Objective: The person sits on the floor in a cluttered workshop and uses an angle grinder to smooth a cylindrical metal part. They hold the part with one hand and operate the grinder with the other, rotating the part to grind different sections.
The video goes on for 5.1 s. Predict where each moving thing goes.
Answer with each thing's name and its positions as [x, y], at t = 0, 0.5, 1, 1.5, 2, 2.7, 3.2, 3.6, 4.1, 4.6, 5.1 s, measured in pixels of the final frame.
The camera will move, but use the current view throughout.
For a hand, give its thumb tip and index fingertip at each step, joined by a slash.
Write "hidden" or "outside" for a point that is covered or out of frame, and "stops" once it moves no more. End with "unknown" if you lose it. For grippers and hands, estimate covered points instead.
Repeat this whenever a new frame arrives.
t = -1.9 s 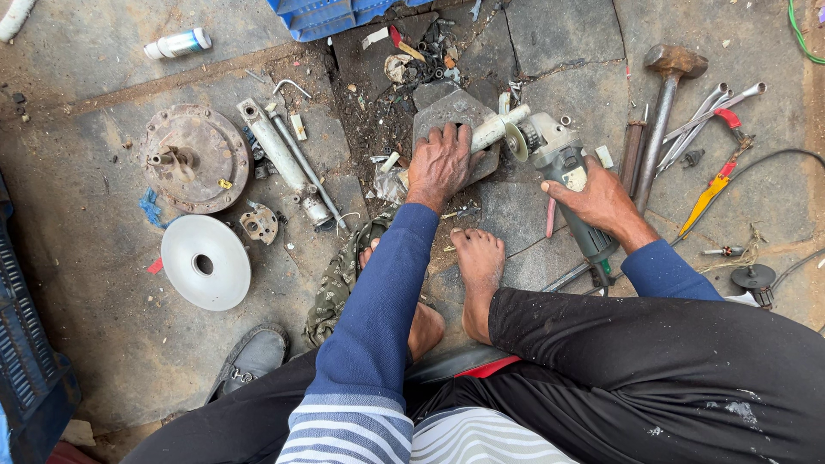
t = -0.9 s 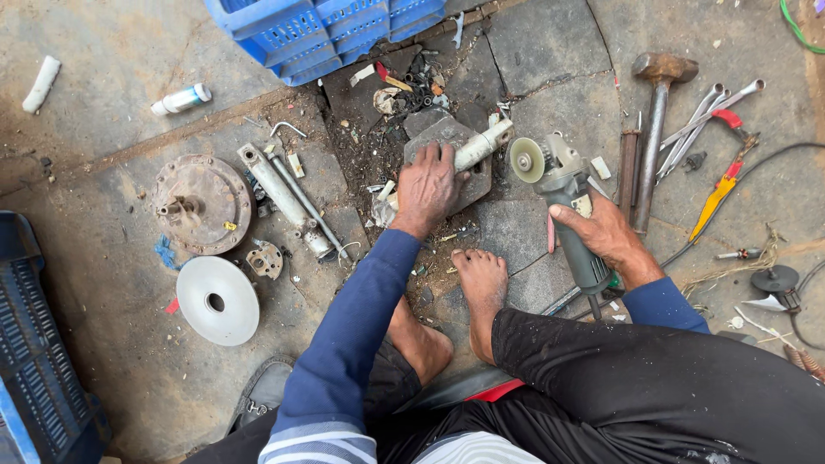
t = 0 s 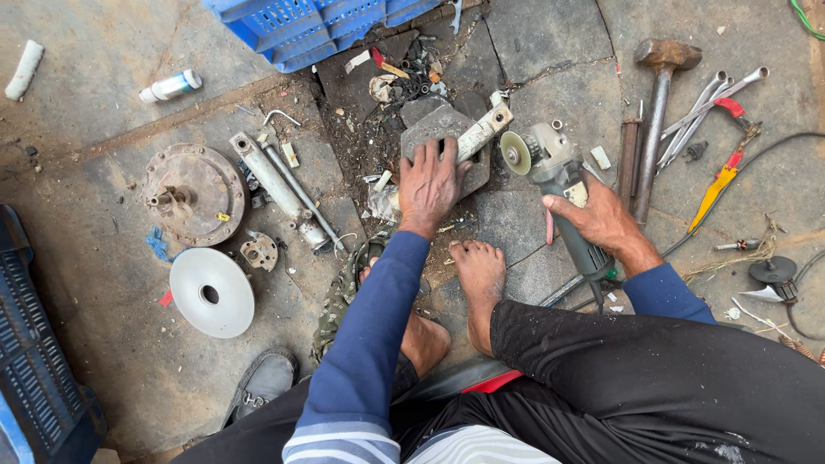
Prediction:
angle grinder: [565, 200] [563, 177] stops
right hand: [546, 201]/[569, 178] [537, 179]/[571, 157] [536, 178]/[574, 154] [536, 179]/[576, 154] [535, 178]/[572, 157] [534, 182]/[573, 157] [537, 184]/[580, 153] [536, 183]/[574, 158] stops

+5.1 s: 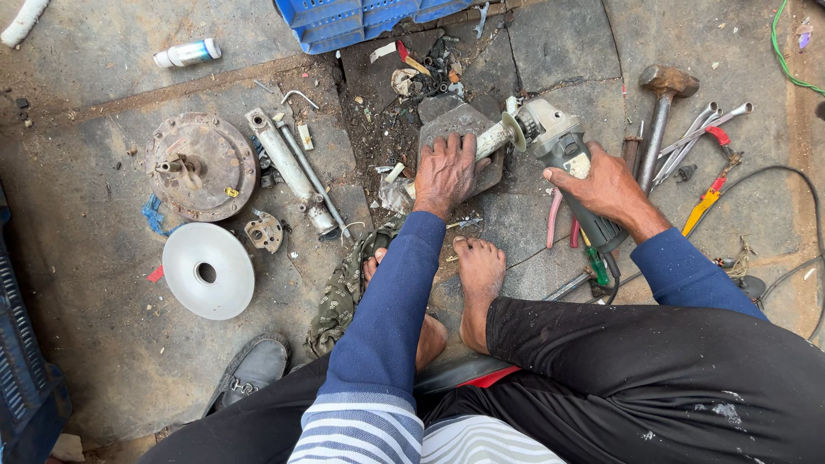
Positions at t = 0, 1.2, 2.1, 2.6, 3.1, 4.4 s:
angle grinder: [571, 173] [571, 177] [565, 170] [565, 167] [614, 146] [569, 190]
white cylindrical metal tube: [469, 148] [468, 149] [467, 152] [472, 168] [474, 156] [474, 157]
right hand: [548, 177]/[583, 161] [547, 180]/[584, 159] [544, 174]/[578, 152] [546, 169]/[581, 143] [601, 152]/[602, 137] [551, 191]/[583, 169]

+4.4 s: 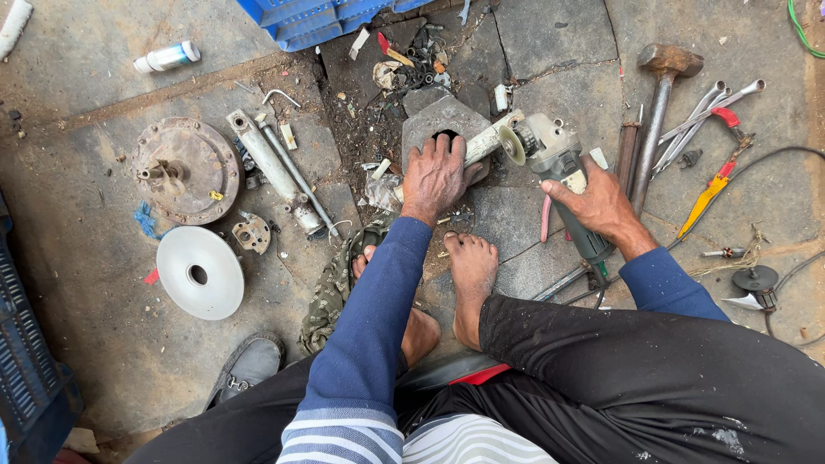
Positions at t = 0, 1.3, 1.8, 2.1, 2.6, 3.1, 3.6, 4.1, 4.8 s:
angle grinder: [565, 184] [568, 181] [568, 180] [568, 180] [568, 180] [574, 187] [568, 189] [562, 185] [564, 163]
left hand: [480, 164]/[454, 145] [484, 164]/[456, 146] [486, 165]/[456, 147] [485, 165]/[456, 146] [483, 166]/[458, 146] [477, 160]/[452, 143] [472, 157]/[452, 134] [470, 148]/[442, 138] [474, 160]/[448, 145]
right hand: [543, 186]/[580, 161] [542, 186]/[586, 159] [542, 185]/[585, 158] [541, 186]/[583, 160] [543, 183]/[578, 162] [561, 186]/[573, 169] [555, 189]/[573, 171] [549, 186]/[569, 168] [541, 164]/[567, 152]

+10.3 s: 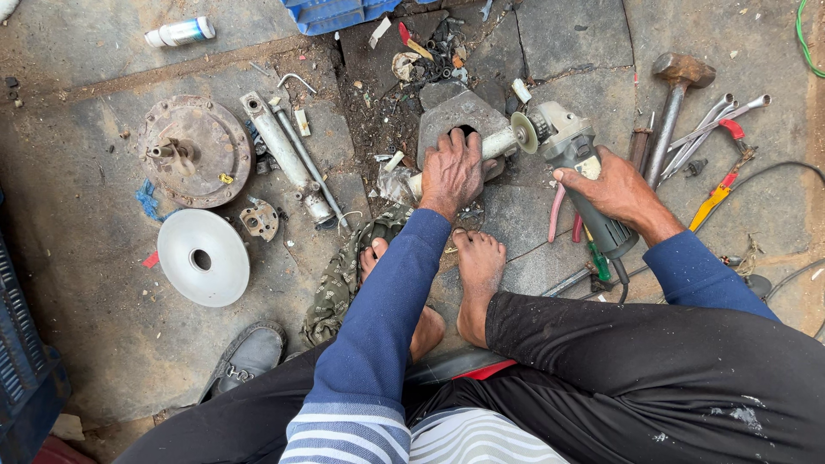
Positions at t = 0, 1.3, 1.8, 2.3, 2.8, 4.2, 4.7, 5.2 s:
angle grinder: [580, 174] [578, 172] [578, 172] [577, 173] [575, 166] outside outside outside
white cylindrical metal tube: [477, 151] [476, 152] [475, 152] [474, 152] [473, 150] [467, 135] [453, 130] [440, 139]
left hand: [495, 162]/[467, 142] [493, 164]/[467, 142] [494, 163]/[465, 144] [492, 163]/[465, 143] [494, 160]/[465, 140] [446, 172]/[406, 158] [427, 171]/[401, 163] [419, 176]/[393, 168]
right hand: [557, 177]/[582, 169] [556, 174]/[585, 165] [556, 174]/[582, 166] [556, 174]/[581, 165] [557, 164]/[580, 159] [762, 234]/[732, 219] outside outside

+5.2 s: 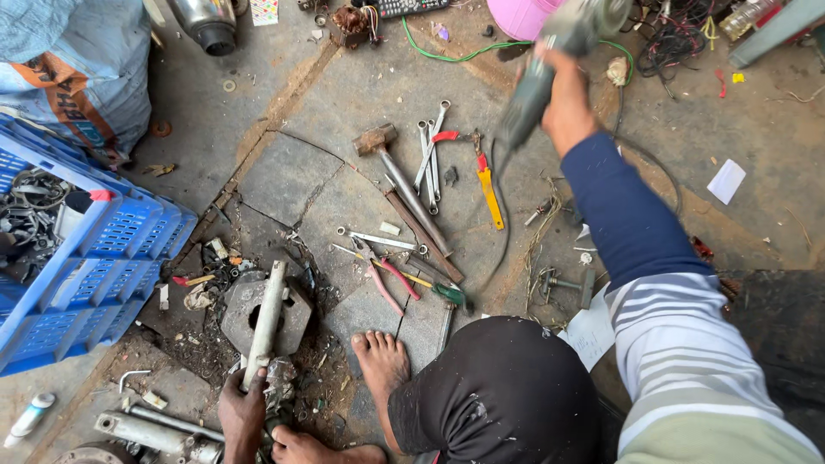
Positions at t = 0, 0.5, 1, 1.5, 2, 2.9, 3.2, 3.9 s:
angle grinder: [548, 67] [557, 47] [525, 155] [511, 154] [470, 191] [470, 191] [470, 191] hidden
white cylindrical metal tube: [264, 325] [263, 326] [262, 325] [265, 331] [225, 346] [231, 345] [231, 345] [227, 340]
left hand: [262, 371]/[246, 376] [258, 371]/[244, 377] [258, 371]/[245, 378] [265, 382]/[235, 386] [225, 403]/[197, 395] [232, 393]/[201, 391] [230, 393]/[203, 391] [232, 389]/[208, 390]
right hand: [542, 46]/[537, 47] outside [510, 154]/[521, 156] [497, 153]/[539, 156] [467, 160]/[475, 138] [398, 259]/[394, 224] [401, 251]/[399, 219] [406, 279]/[388, 242]

